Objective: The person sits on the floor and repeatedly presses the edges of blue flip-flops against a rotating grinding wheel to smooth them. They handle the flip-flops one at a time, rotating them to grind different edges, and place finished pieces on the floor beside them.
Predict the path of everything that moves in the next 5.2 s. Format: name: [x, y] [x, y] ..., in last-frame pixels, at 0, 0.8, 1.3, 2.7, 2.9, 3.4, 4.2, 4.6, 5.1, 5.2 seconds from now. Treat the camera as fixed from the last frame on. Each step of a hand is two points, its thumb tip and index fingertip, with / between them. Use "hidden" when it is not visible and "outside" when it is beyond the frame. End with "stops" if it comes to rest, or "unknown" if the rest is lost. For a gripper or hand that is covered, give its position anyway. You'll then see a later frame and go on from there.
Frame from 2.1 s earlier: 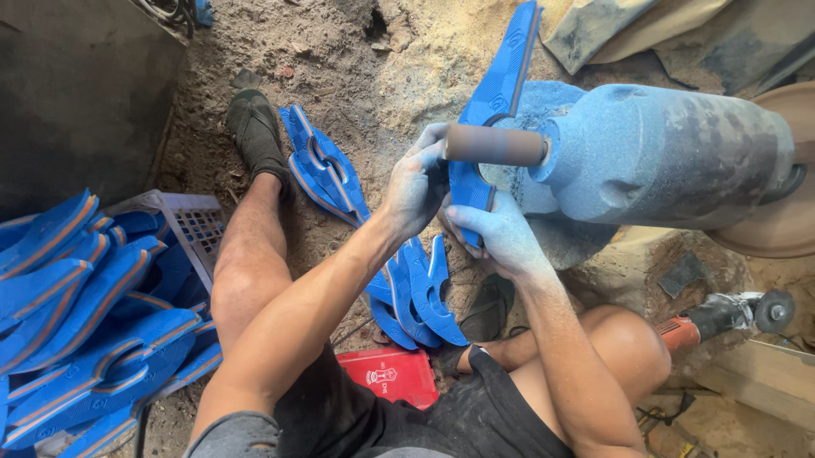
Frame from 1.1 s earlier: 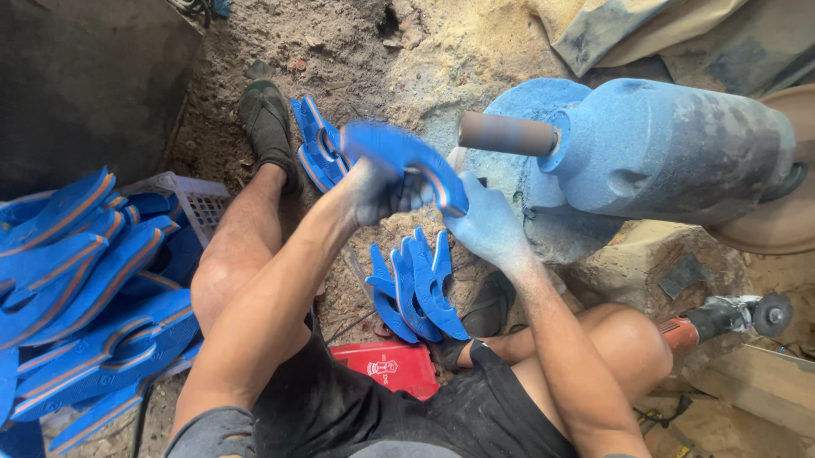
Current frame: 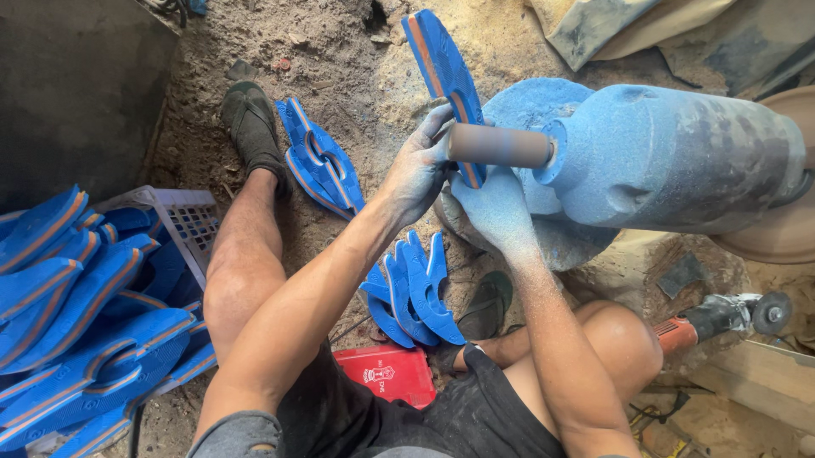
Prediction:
blue foam flip-flop piece with orange stripe: [453, 99] [447, 159] [460, 97] [444, 160] [450, 159] [452, 178] [457, 181] [454, 155] stops
left hand: [461, 138]/[466, 106] [437, 149]/[443, 140] [435, 105]/[458, 103] [424, 146]/[434, 145] [432, 155]/[441, 148] [437, 170]/[445, 161] [452, 116]/[459, 109] [440, 68]/[460, 72] [441, 67]/[459, 71] [438, 83]/[456, 83]
right hand: [449, 176]/[476, 147] [434, 218]/[442, 210] [426, 190]/[428, 200] [445, 213]/[441, 205] [463, 187]/[462, 178] [465, 168]/[466, 170] [424, 214]/[435, 201] [426, 181]/[431, 173] [424, 184]/[437, 178] [424, 193]/[431, 188]

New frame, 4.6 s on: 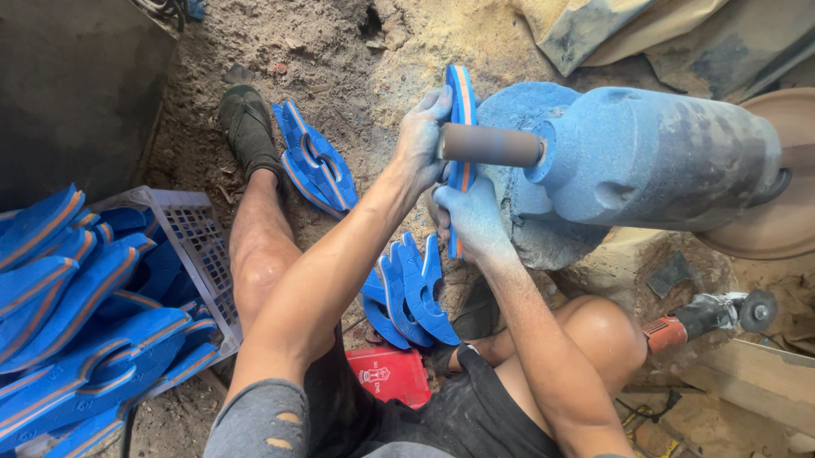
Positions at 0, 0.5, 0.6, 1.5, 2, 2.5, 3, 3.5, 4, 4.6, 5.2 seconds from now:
blue foam flip-flop piece with orange stripe: [461, 168] [460, 170] [458, 173] [460, 207] [459, 210] [462, 209] [461, 207] [459, 207] [460, 171] [460, 167] [460, 202]
left hand: [446, 86]/[464, 89] [447, 84]/[463, 88] [444, 100]/[461, 99] [452, 163]/[468, 155] [452, 188]/[465, 163] [451, 185]/[468, 172] [452, 180]/[470, 165] [450, 175]/[463, 157] [444, 101]/[465, 108] [445, 79]/[465, 79] [448, 147]/[464, 145]
right hand: [435, 193]/[440, 186] [434, 197]/[445, 190] [433, 204]/[440, 200] [430, 249]/[434, 256] [427, 257]/[429, 262] [414, 245]/[426, 241] [413, 244]/[426, 236] [414, 248]/[424, 239] [432, 210]/[442, 197] [437, 191]/[441, 183] [431, 245]/[433, 250]

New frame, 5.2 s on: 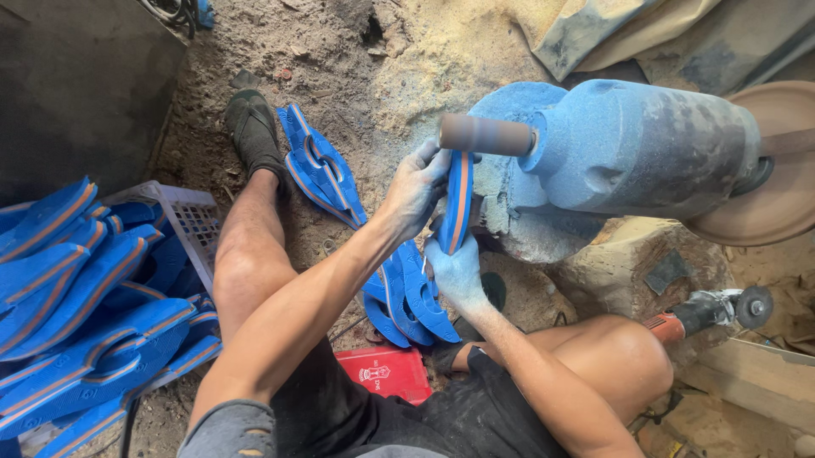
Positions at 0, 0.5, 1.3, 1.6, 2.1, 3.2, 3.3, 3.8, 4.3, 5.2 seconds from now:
blue foam flip-flop piece with orange stripe: [458, 201] [459, 220] [453, 161] [453, 161] [462, 179] [460, 210] [463, 212] [419, 213] [455, 157] [458, 171]
left hand: [447, 145]/[463, 145] [448, 198]/[460, 179] [421, 103]/[426, 112] [419, 88]/[422, 97] [437, 118]/[447, 120] [454, 185]/[463, 157] [454, 192]/[456, 163] [412, 140]/[420, 146] [438, 113]/[454, 114] [439, 143]/[459, 135]
right hand: [429, 243]/[431, 248] [413, 275]/[417, 254] [433, 182]/[429, 183] [433, 168]/[433, 178] [431, 214]/[434, 202] [401, 256]/[405, 230] [403, 255]/[410, 226] [403, 276]/[421, 236] [443, 177]/[452, 162] [447, 216]/[464, 190]

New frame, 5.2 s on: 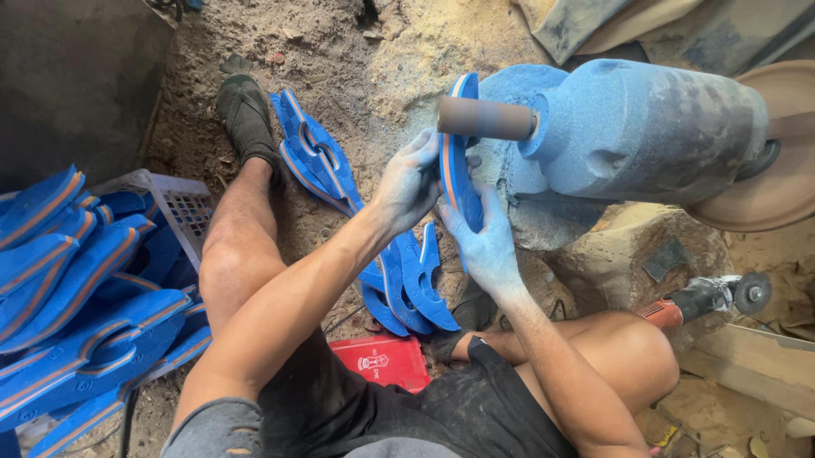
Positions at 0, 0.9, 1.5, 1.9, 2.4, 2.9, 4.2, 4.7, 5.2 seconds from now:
blue foam flip-flop piece with orange stripe: [455, 163] [450, 216] [463, 218] [437, 205] [459, 151] [465, 107] [457, 196] [457, 203] [467, 207]
left hand: [435, 134]/[455, 126] [432, 214]/[444, 205] [442, 247]/[454, 215] [429, 225]/[440, 196] [451, 101]/[465, 99] [448, 74]/[469, 76] [446, 162]/[465, 149] [447, 180]/[465, 173] [454, 200]/[474, 183]
right hand: [444, 208]/[461, 183] [449, 284]/[465, 245] [518, 199]/[519, 205] [433, 232]/[439, 212] [432, 182]/[440, 191] [437, 166]/[444, 173] [428, 243]/[433, 253] [426, 255]/[428, 265] [429, 261]/[430, 261]

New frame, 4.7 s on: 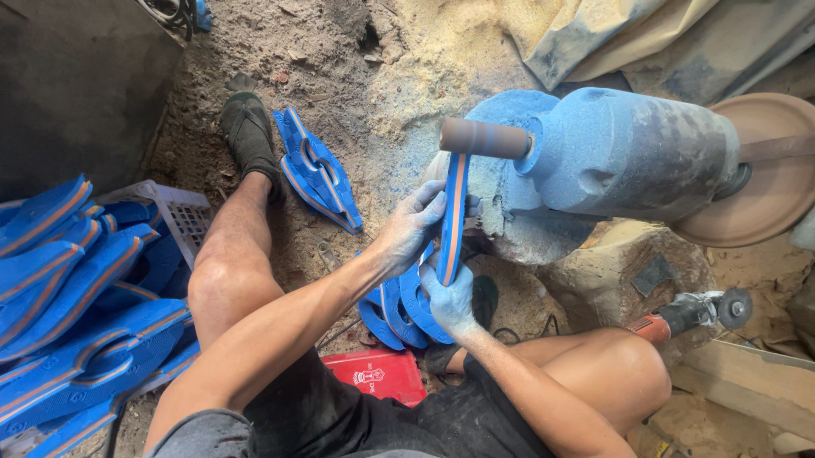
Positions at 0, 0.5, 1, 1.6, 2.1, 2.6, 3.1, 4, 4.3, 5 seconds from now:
blue foam flip-flop piece with orange stripe: [453, 216] [462, 220] [452, 215] [451, 212] [456, 164] [457, 164] [457, 166] [459, 174] [457, 199] [450, 226]
left hand: [445, 194]/[462, 187] [451, 213]/[470, 198] [443, 195]/[456, 180] [443, 180]/[457, 167] [442, 97]/[462, 101] [444, 100]/[461, 104] [446, 117]/[459, 107] [447, 147]/[454, 129] [442, 173]/[449, 162] [432, 218]/[437, 200]
right hand: [422, 266]/[424, 277] [425, 273]/[426, 272] [416, 273]/[421, 265] [418, 271]/[424, 266] [432, 201]/[440, 197] [431, 204]/[439, 202] [434, 198]/[447, 195] [438, 228]/[452, 216] [438, 259]/[454, 255] [438, 289]/[451, 281]

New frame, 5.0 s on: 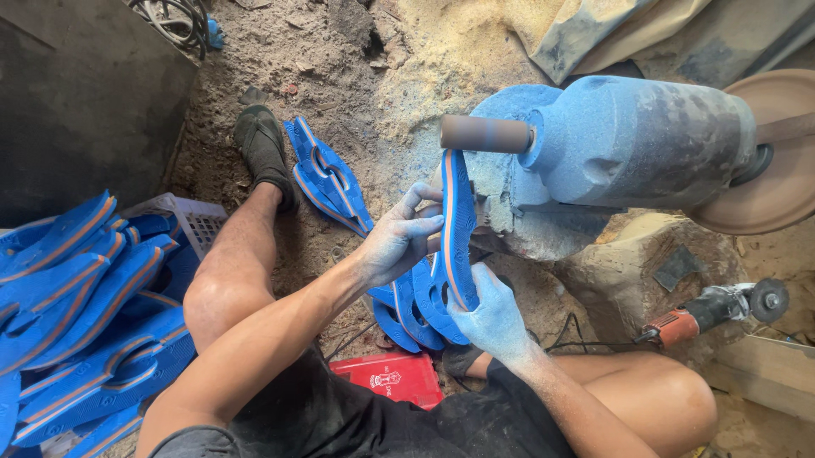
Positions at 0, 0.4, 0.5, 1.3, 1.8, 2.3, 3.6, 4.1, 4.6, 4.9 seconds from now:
blue foam flip-flop piece with orange stripe: [458, 226] [451, 222] [456, 210] [463, 163] [464, 188] [457, 224] [417, 296] [420, 305] stops
blue foam flip-flop piece with orange stripe: [330, 165] [330, 165] [330, 165] [330, 165] [330, 165] [330, 165] [330, 165] [326, 168] [422, 160] [462, 167]
left hand: [439, 219]/[443, 201] [432, 210]/[438, 179] [439, 178]/[439, 162] [441, 104]/[445, 95] [447, 157]/[453, 139] [447, 203]/[454, 180] [348, 97]/[365, 120] [349, 91]/[360, 100] [404, 157]/[407, 158] [446, 151]/[458, 146]
right hand: [449, 290]/[462, 282] [443, 285]/[443, 275] [443, 253]/[440, 249] [442, 181]/[439, 184] [438, 236]/[436, 237] [425, 274]/[422, 274] [427, 335]/[441, 316] [336, 205]/[337, 192] [430, 203]/[434, 214] [436, 205]/[444, 200]

